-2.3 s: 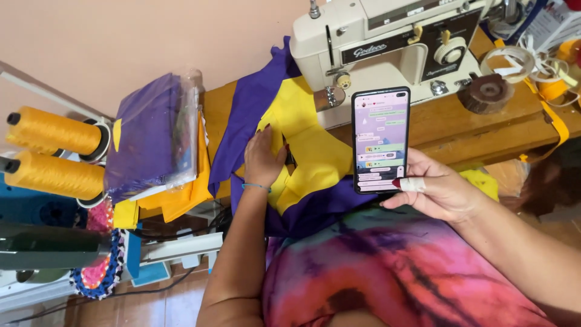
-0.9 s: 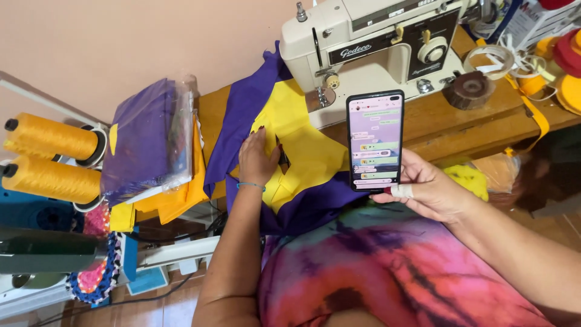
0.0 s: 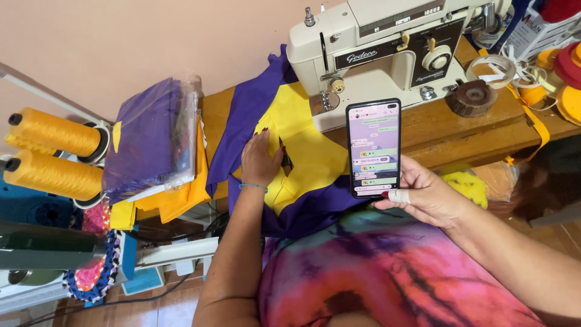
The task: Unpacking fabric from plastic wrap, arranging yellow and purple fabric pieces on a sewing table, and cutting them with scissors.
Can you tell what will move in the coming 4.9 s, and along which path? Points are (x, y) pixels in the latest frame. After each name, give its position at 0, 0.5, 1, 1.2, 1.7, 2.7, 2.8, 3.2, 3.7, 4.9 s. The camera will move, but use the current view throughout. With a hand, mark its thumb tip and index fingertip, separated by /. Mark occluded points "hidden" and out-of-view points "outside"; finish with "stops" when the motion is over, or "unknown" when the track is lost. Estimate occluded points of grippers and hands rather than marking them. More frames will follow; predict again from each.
black smartphone: (374, 149) (374, 150) (376, 151) (378, 149) (379, 149) (388, 145) (399, 141) stops
right hand: (388, 199)/(379, 155) (391, 200)/(381, 156) (393, 182)/(380, 156) (391, 183)/(382, 155) (390, 179)/(382, 157) (396, 194)/(392, 151) (403, 189)/(401, 146) (406, 187)/(404, 145) (404, 183)/(403, 145) (402, 183)/(401, 145)

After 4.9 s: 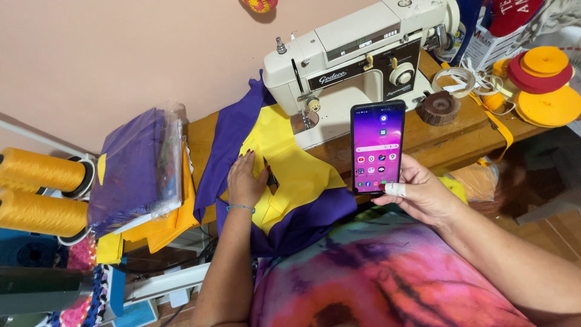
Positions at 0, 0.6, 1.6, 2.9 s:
black smartphone: (378, 148) (378, 148) (378, 149) (481, 118)
right hand: (384, 190)/(379, 154) (386, 187)/(380, 155) (389, 183)/(381, 157) (513, 144)/(472, 127)

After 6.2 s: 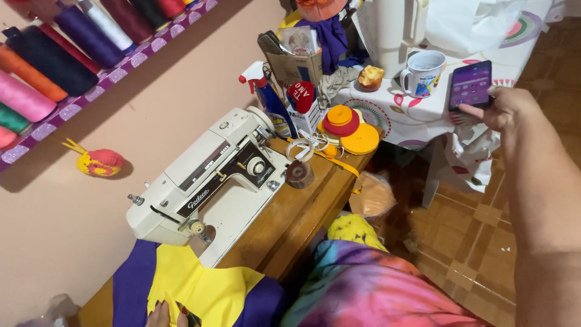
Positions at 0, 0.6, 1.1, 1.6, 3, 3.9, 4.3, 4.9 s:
black smartphone: (470, 86) (478, 80) (459, 82) (407, 104) (216, 291) (224, 289) (234, 293) (235, 294)
purple and yellow fabric piece: (191, 291) (191, 291) (191, 291) (191, 291) (191, 291) (181, 312) stops
left hand: (185, 309)/(163, 295) (183, 308)/(164, 295) (180, 308)/(162, 299) (181, 310)/(161, 298) (176, 312)/(176, 300) outside stops
right hand: (488, 92)/(483, 80) (499, 97)/(497, 83) (453, 122)/(459, 91) (408, 143)/(407, 111) (247, 302)/(228, 293) (264, 310)/(235, 290) (272, 317)/(246, 292) (261, 320)/(244, 293)

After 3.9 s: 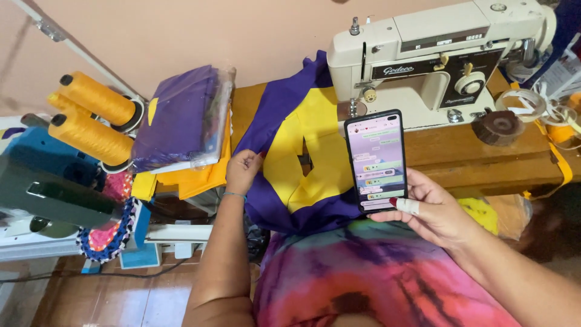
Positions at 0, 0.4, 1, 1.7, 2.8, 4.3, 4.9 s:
black smartphone: (378, 162) (376, 171) (380, 172) (378, 174) (379, 169) (385, 169) (385, 166)
right hand: (397, 204)/(385, 170) (393, 213)/(385, 179) (386, 208)/(385, 179) (385, 208)/(383, 179) (416, 198)/(387, 172) (412, 210)/(392, 179) (411, 202)/(392, 172)

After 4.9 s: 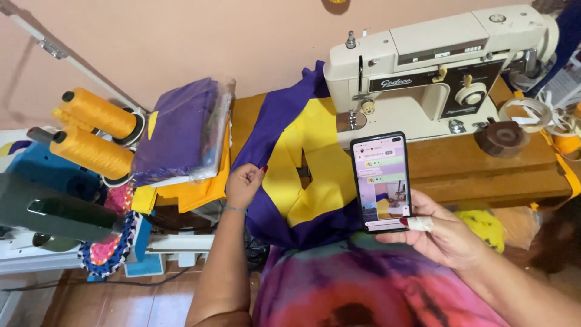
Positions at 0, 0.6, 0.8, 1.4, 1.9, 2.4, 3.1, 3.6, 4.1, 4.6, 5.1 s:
black smartphone: (381, 183) (376, 162) (380, 161) (394, 169) (414, 161) outside outside outside outside outside outside
purple and yellow fabric piece: (301, 161) (301, 160) (302, 160) (299, 162) (303, 166) (294, 165) (317, 151) (313, 164) (313, 173) (299, 152) (304, 162)
left hand: (263, 169)/(260, 177) (266, 171)/(259, 181) (267, 170)/(259, 181) (263, 171)/(256, 182) (271, 142)/(252, 132) (252, 128)/(240, 138) (302, 101)/(307, 105) (337, 113)/(339, 116) (277, 131)/(279, 139) (235, 57)/(231, 55) (318, 145)/(311, 122)
right hand: (408, 221)/(389, 189) (402, 199)/(384, 183) (403, 198)/(385, 175) (416, 207)/(397, 181) (433, 205)/(412, 176) outside outside outside unknown

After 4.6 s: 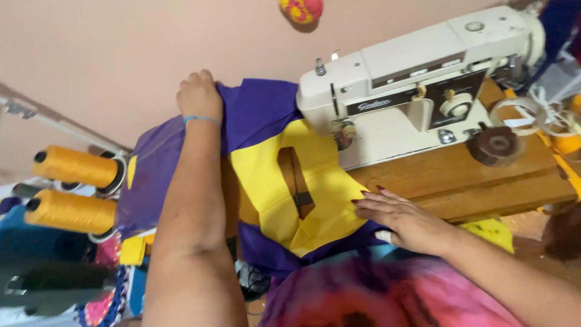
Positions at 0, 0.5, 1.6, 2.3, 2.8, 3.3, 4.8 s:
stack of red and orange tape rolls: outside outside outside (507, 100) (526, 103) stops
small pale yellow tape roll: hidden hidden hidden outside outside outside (428, 220)
left hand: (213, 84)/(209, 82) (312, 164)/(302, 140) (312, 164)/(301, 141) (310, 165)/(300, 141) (310, 164)/(299, 141) (300, 152)/(298, 151) (414, 206)/(420, 200)
right hand: (374, 235)/(358, 214) (550, 174)/(546, 164) outside (497, 122)/(520, 74) outside outside (434, 207)/(431, 197)

